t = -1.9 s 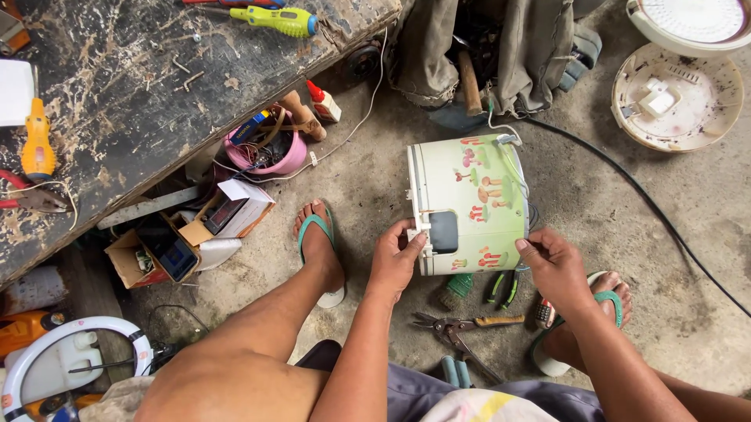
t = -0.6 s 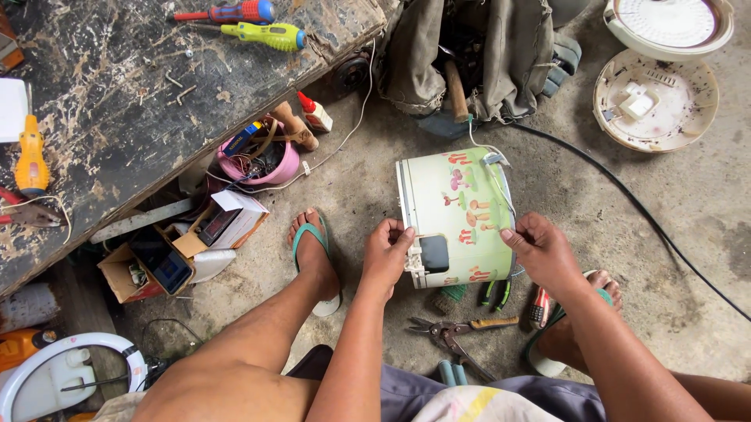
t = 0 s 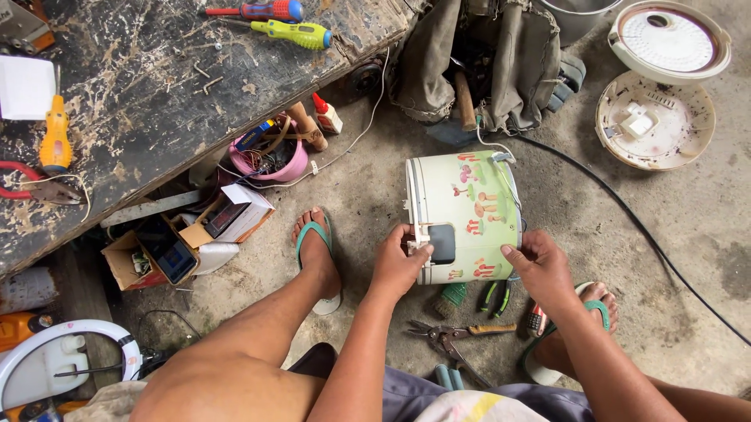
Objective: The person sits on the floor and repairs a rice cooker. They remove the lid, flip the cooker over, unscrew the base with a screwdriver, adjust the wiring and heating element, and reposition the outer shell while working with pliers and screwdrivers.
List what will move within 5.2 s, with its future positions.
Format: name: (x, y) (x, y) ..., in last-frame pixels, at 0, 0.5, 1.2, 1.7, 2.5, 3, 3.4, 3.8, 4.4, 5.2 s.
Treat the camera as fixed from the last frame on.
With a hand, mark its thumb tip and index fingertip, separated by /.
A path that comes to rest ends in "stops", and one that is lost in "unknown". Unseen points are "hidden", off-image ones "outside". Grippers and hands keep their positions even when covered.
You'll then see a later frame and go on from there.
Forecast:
pale green rice cooker body: (464, 217) (460, 215) (457, 215) (460, 215) (464, 192) (456, 196) (450, 200) (444, 205) (446, 204) (440, 206)
screwdriver with stars-and-stripes handle: (537, 315) (537, 315) (537, 315) (537, 315) (537, 315) (537, 315) (537, 315) (537, 315) (539, 299) (540, 288)
left hand: (430, 246)/(420, 237) (432, 245)/(419, 235) (435, 251)/(425, 236) (435, 257)/(430, 235) (420, 250)/(417, 235) (405, 250)/(399, 232) (401, 257)/(387, 236) (367, 219)/(371, 213) (386, 215)/(376, 208) (407, 223)/(358, 211)
right hand: (505, 249)/(514, 245) (447, 249)/(511, 199) (452, 252)/(505, 201) (460, 248)/(517, 201) (473, 252)/(465, 218) (442, 278)/(427, 240) (453, 272)/(452, 267) (455, 272)/(453, 263) (493, 243)/(491, 231) (535, 298)/(547, 300)

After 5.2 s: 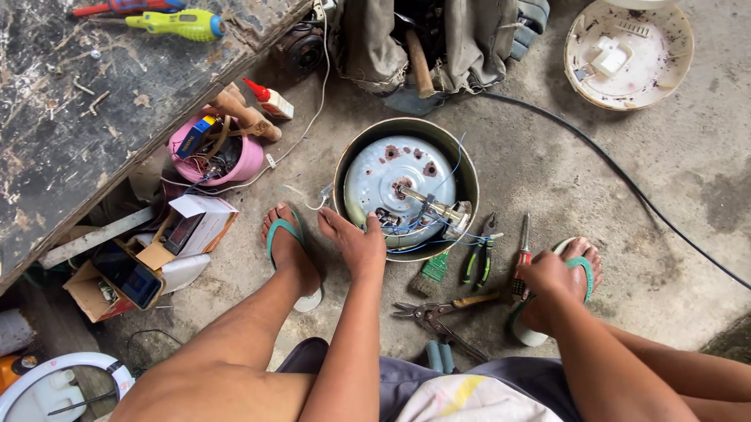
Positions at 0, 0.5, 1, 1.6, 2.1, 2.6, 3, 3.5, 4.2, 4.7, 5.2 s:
screwdriver with stars-and-stripes handle: (522, 260) (537, 218) (510, 210) (451, 227) (436, 243) (446, 222) (436, 220) (429, 224) (438, 215) (439, 216) (431, 222)
left hand: (372, 213)/(317, 206) (391, 206)/(367, 191) (427, 219)/(418, 215) (421, 224)/(425, 211) (423, 221)/(424, 207) (422, 222)/(425, 209) (424, 221)/(424, 205) (425, 219)/(422, 214) (425, 219)/(423, 216) (435, 220)/(423, 216) (436, 216)/(422, 215)
right hand: (521, 267)/(534, 267) (536, 228)/(554, 229) (526, 217)/(545, 199) (469, 238)/(481, 216) (453, 261)/(459, 236) (457, 230)/(480, 212) (467, 240)/(455, 213) (465, 234)/(452, 213) (453, 217)/(468, 193) (450, 224)/(465, 200) (453, 232)/(455, 210)

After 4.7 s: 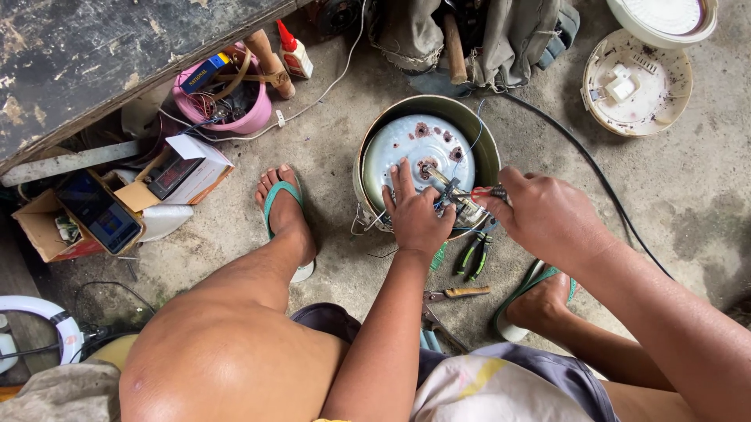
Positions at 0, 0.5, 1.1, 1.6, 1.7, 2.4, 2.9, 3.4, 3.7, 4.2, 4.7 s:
screwdriver with stars-and-stripes handle: (485, 193) (474, 199) (509, 186) (503, 189) (499, 191) (497, 180) (505, 179) (494, 181) (489, 181) (480, 176) (473, 183)
right hand: (483, 207)/(499, 185) (483, 216)/(488, 194) (521, 200)/(517, 177) (516, 209)/(511, 183) (514, 219)/(502, 191) (496, 187)/(520, 179) (511, 189)/(523, 176) (528, 191)/(534, 184) (515, 188)/(522, 182) (511, 181)/(513, 176) (491, 176)/(497, 174)

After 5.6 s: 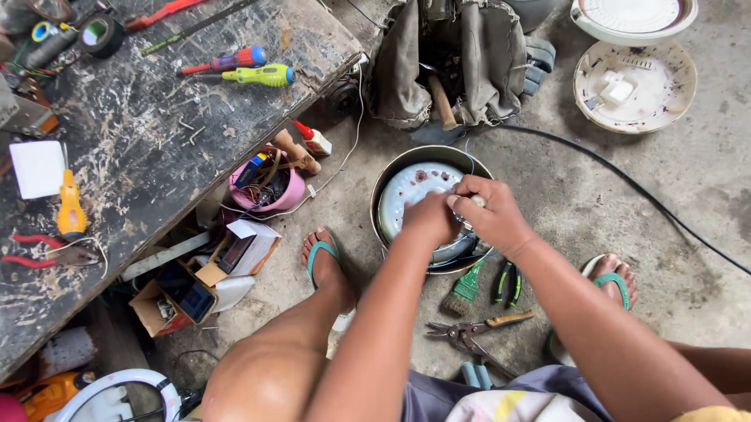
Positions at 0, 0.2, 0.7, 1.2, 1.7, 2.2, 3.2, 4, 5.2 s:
screwdriver with stars-and-stripes handle: (468, 209) (482, 208) (502, 198) (475, 210) (487, 204) (476, 208) (486, 208) (476, 214) (481, 213)
left hand: (458, 220)/(448, 199) (455, 222)/(465, 185) (483, 255)/(467, 215) (459, 236)/(464, 196) (384, 253)/(384, 223) (383, 257)/(387, 236) (389, 253)/(387, 238) (432, 207)/(419, 173) (396, 216)/(376, 194)
right hand: (453, 201)/(457, 203) (468, 193)/(487, 190) (482, 168)/(492, 188) (466, 202)/(465, 210) (473, 191)/(510, 186) (479, 217)/(466, 189) (482, 212)/(496, 188) (497, 219)/(467, 220) (488, 218)/(469, 196)

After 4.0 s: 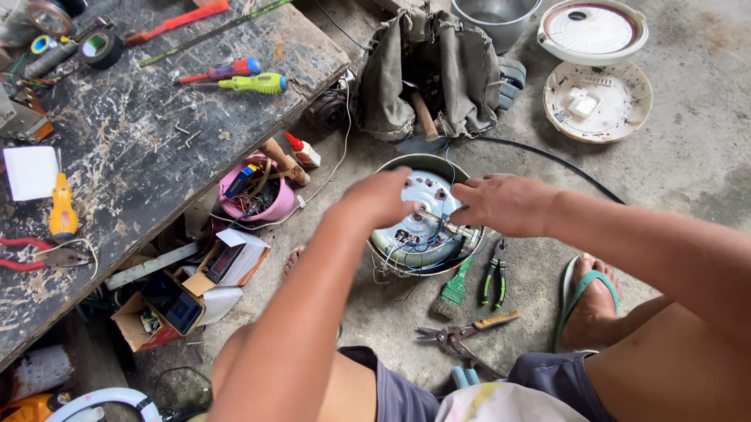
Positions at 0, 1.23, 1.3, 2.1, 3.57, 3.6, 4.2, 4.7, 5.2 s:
pale green rice cooker body: (425, 216) (429, 222) (430, 221) (460, 192) stops
screwdriver with stars-and-stripes handle: (460, 215) (465, 214) (466, 211) (499, 180) (510, 168) (512, 168) (509, 179) (514, 180) (521, 176)
left hand: (418, 209)/(406, 178) (385, 221)/(365, 202) (390, 233)/(356, 207) (412, 221)/(388, 209) (464, 200)/(471, 187) (464, 201)/(471, 188) (464, 202)/(468, 188) (468, 207)/(472, 185) (472, 209)/(474, 182)
right hand: (479, 219)/(452, 221) (471, 219)/(453, 199) (471, 221)/(454, 198) (488, 172)/(511, 156) (513, 174)/(521, 156) (513, 170)/(528, 154) (508, 182)/(514, 170) (528, 181)/(516, 167) (533, 179)/(518, 170)

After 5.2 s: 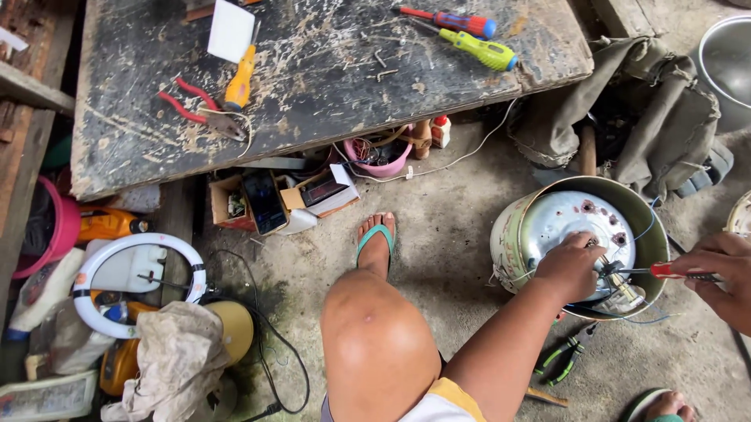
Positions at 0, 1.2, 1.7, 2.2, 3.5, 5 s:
pale green rice cooker body: (580, 247) (591, 241) (576, 225) (578, 231) (583, 238) (584, 242)
screwdriver with stars-and-stripes handle: (671, 271) (672, 250) (683, 256) (696, 263) (676, 263) (669, 258)
left hand: (587, 273)/(605, 248) (585, 221)/(601, 209) (538, 240)/(547, 231) (533, 257)/(539, 249) (569, 291)/(572, 281) (259, 240)/(230, 215)
right hand: (685, 282)/(673, 263) (672, 258)/(670, 243) unknown

